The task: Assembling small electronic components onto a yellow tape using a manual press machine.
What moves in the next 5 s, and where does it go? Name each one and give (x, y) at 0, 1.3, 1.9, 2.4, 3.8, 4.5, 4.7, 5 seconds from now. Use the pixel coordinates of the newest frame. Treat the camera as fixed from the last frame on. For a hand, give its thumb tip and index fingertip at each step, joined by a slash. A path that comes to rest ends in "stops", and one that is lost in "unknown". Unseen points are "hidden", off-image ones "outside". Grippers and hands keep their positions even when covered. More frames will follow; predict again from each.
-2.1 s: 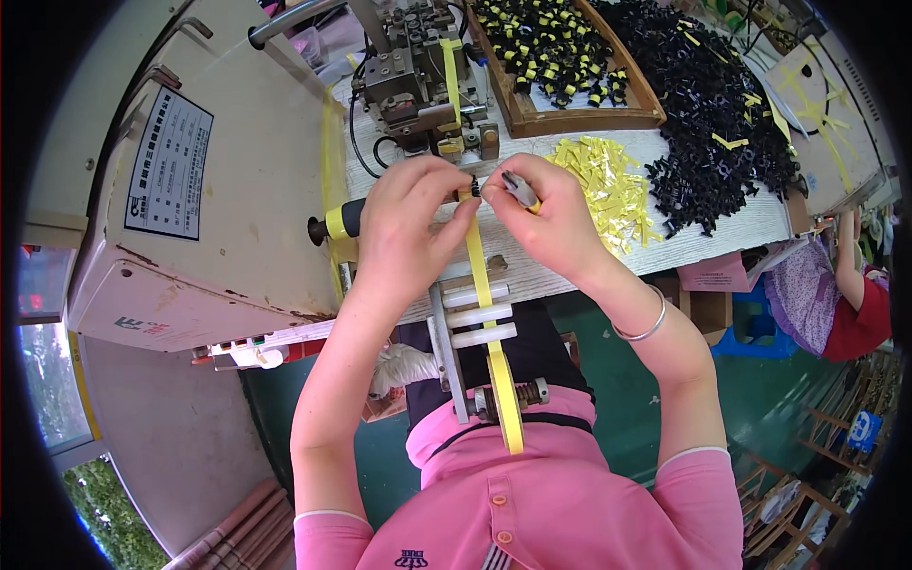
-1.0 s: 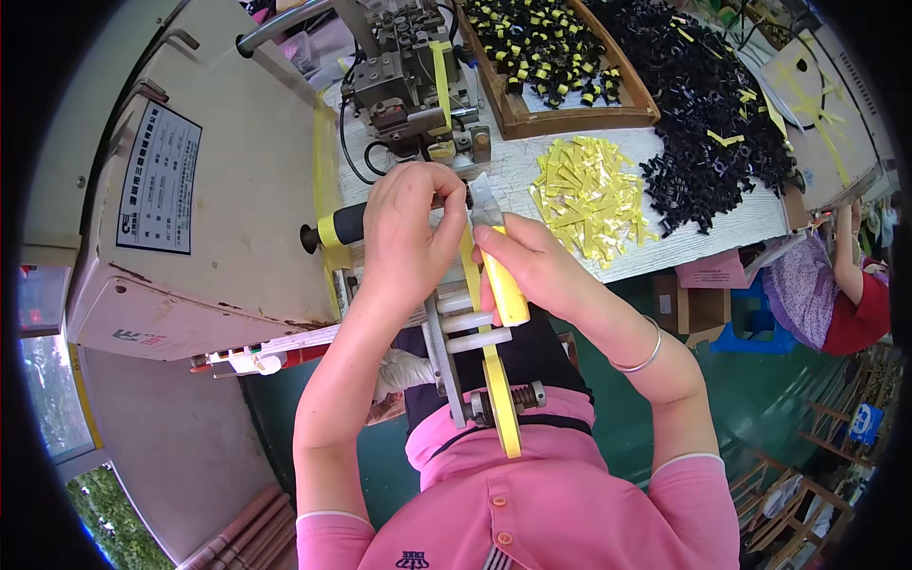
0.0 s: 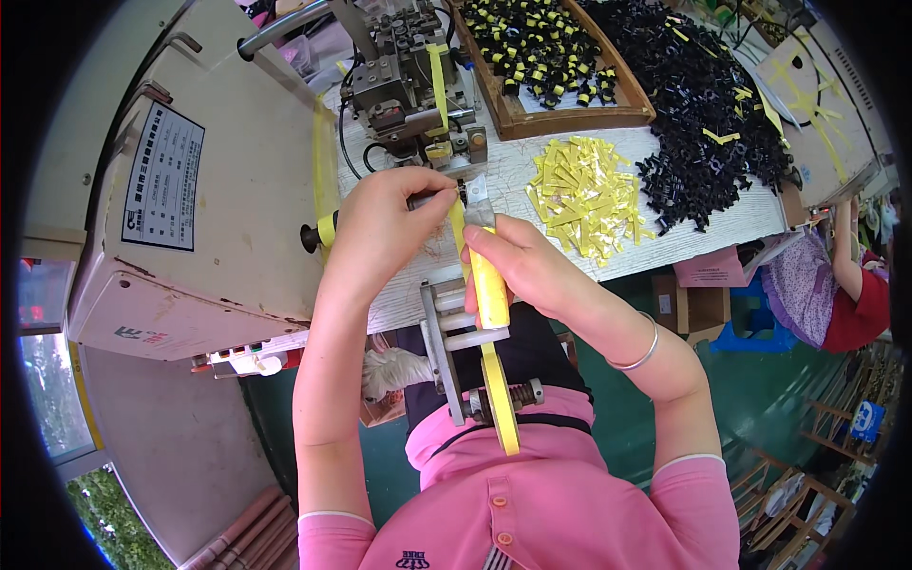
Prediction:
yellow-handled utility knife: (484, 256) (528, 241) (609, 169) (508, 221) (550, 205) (615, 151) (615, 143) (608, 145)
left hand: (446, 198)/(441, 186) (443, 182)/(423, 209) (423, 214)/(416, 213) (448, 228)/(452, 180) (453, 195)/(437, 193) (426, 187)/(428, 182) (423, 187)/(425, 183) unknown
right hand: (462, 229)/(465, 256) (512, 207)/(505, 235) (565, 176)/(558, 187) (472, 228)/(473, 241) (519, 206)/(511, 208) (614, 159)/(614, 148) (613, 154)/(616, 150) (602, 159)/(609, 155)

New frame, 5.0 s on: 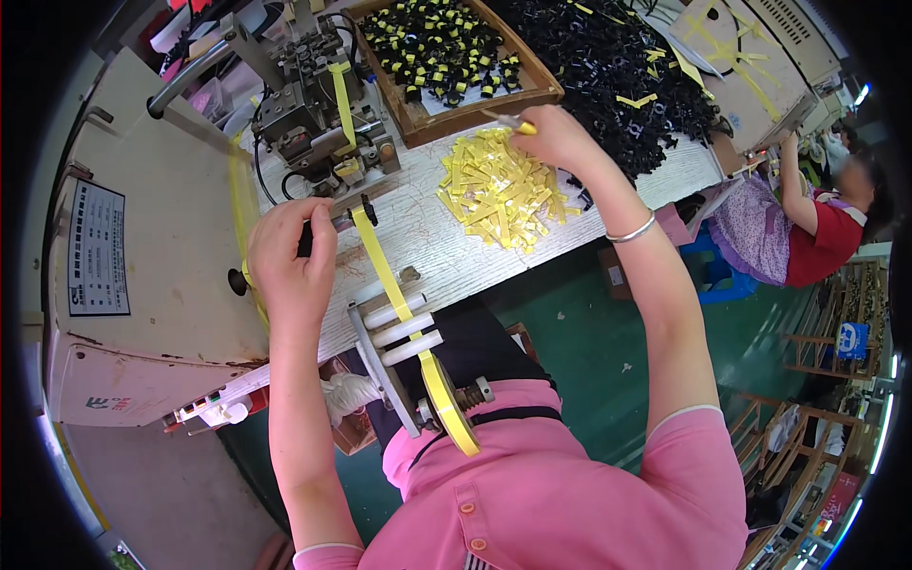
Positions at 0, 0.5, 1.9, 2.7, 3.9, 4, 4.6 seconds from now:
yellow-handled utility knife: (520, 125) (529, 109) (455, 208) (425, 222) (425, 220) (426, 220) (451, 211)
short yellow tape strip: hidden (512, 128) (394, 221) hidden hidden hidden hidden
right hand: (515, 141)/(524, 135) (513, 125)/(517, 122) (406, 237)/(406, 230) (391, 241)/(391, 242) (388, 240)/(382, 234) (387, 240)/(383, 232) (420, 224)/(405, 218)

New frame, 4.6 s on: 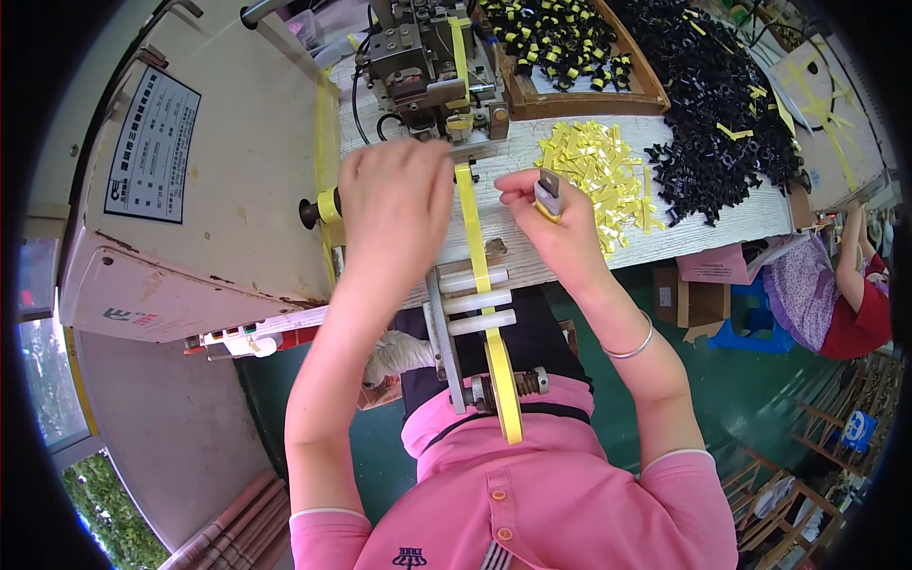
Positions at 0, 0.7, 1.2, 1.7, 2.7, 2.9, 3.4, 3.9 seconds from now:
yellow-handled utility knife: (547, 198) (537, 162) (542, 169) (537, 191) (489, 213) (507, 216) (531, 179) (528, 175)
left hand: (448, 164)/(440, 153) (462, 177)/(457, 162) (462, 180)/(457, 164) (457, 191)/(461, 163) (456, 192)/(454, 181) (451, 187)/(460, 165) (468, 178)/(460, 167) (465, 177)/(458, 167)
right hand: (513, 202)/(500, 193) (496, 163)/(494, 165) (500, 165)/(498, 168) (488, 184)/(490, 184) (477, 208)/(489, 179) (491, 199)/(493, 184) (501, 175)/(503, 166) (502, 172)/(503, 164)

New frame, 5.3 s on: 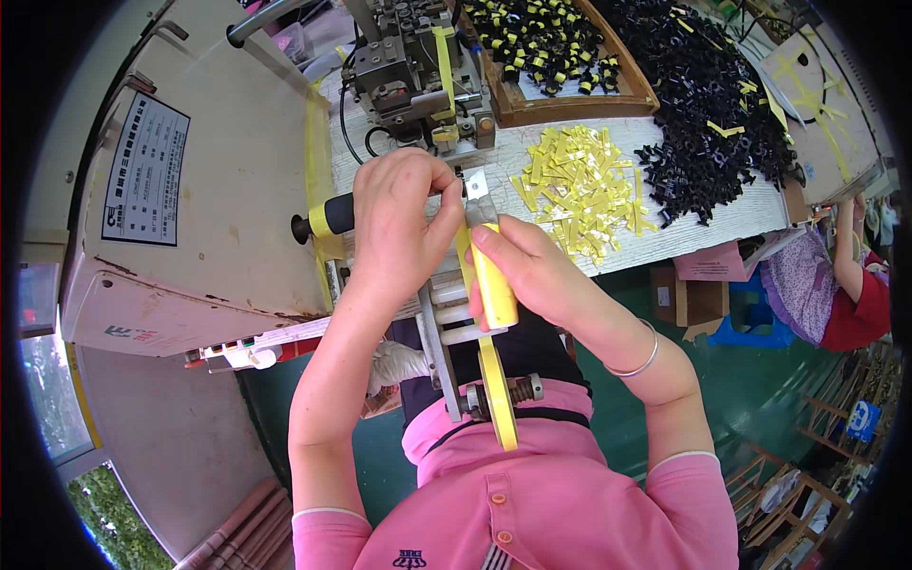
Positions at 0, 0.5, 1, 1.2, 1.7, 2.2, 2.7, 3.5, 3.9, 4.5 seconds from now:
yellow-handled utility knife: (487, 256) (488, 258) (546, 222) (542, 203) (499, 205) (493, 206) (559, 209) (541, 149) (639, 123) (581, 137)
left hand: (450, 194)/(442, 185) (434, 171)/(418, 177) (401, 218)/(386, 221) (433, 216)/(428, 167) (450, 221)/(435, 159) (444, 217)/(437, 163) (448, 185)/(445, 173) (400, 205)/(390, 181) (395, 204)/(388, 181) (402, 201)/(392, 180)
right hand: (473, 227)/(470, 260) (472, 222)/(466, 254) (536, 209)/(515, 215) (532, 222)/(525, 205) (510, 219)/(508, 197) (519, 219)/(513, 208) (558, 217)/(564, 203) (532, 152)/(530, 126) (629, 124)/(639, 121) (538, 154)/(542, 139)

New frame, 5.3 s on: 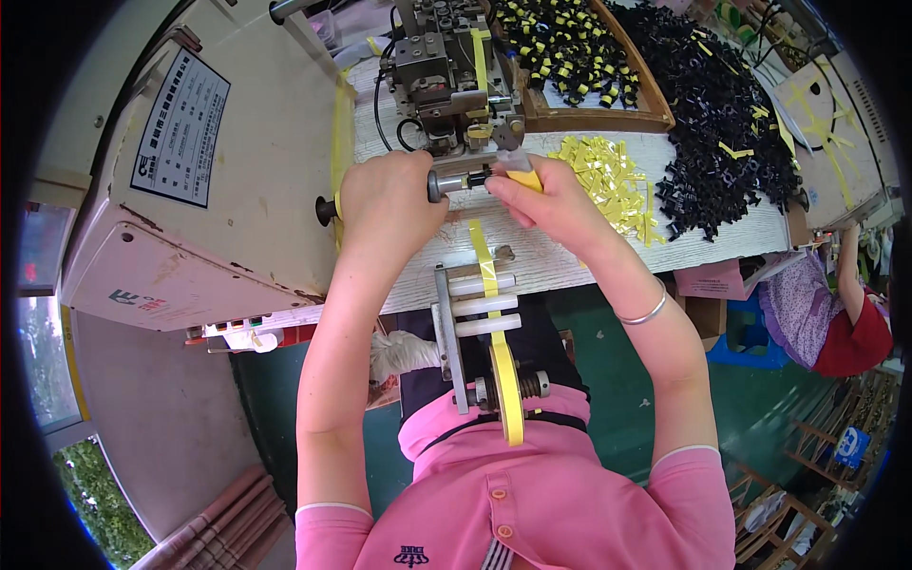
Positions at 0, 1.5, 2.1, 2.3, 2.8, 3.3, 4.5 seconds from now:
yellow-handled utility knife: (519, 167) (534, 49) (537, 48) (547, 64) (546, 165) (536, 190) (509, 148)
left hand: (435, 198)/(421, 183) (474, 190)/(471, 172) (475, 189)/(472, 172) (471, 190)/(467, 172) (470, 191)/(461, 176) (468, 189)/(460, 170) (468, 176)/(461, 166)
right hand: (490, 185)/(491, 187) (487, 36)/(484, 34) (489, 43)/(488, 58) (500, 78)/(502, 90) (504, 166)/(508, 173) (496, 193)/(488, 203) (474, 150)/(484, 147)

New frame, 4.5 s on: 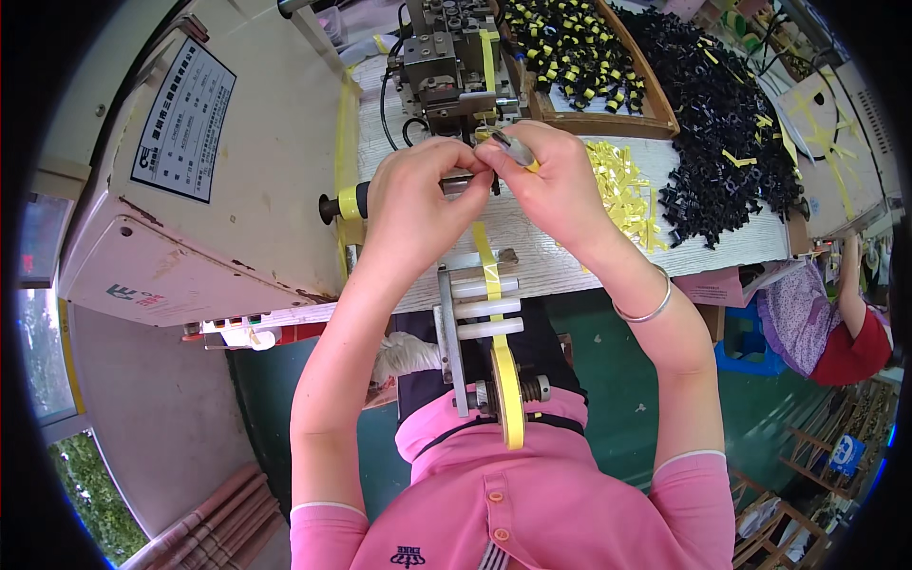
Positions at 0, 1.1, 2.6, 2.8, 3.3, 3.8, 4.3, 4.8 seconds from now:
yellow-handled utility knife: (517, 151) (544, 176) (529, 227) (532, 227) (535, 223) (530, 215) (578, 208) (582, 227)
left hand: (475, 178)/(468, 168) (478, 184)/(472, 177) (484, 178)/(473, 171) (481, 177)/(472, 173) (484, 179)/(473, 173) (476, 190)/(467, 179) (451, 208)/(448, 195) (471, 253)/(466, 257)
right hand: (482, 152)/(492, 149) (511, 174)/(523, 168) (512, 200)/(498, 224) (515, 201)/(501, 225) (508, 197)/(506, 226) (503, 185)/(501, 216) (556, 198)/(547, 202) (534, 226)/(527, 229)

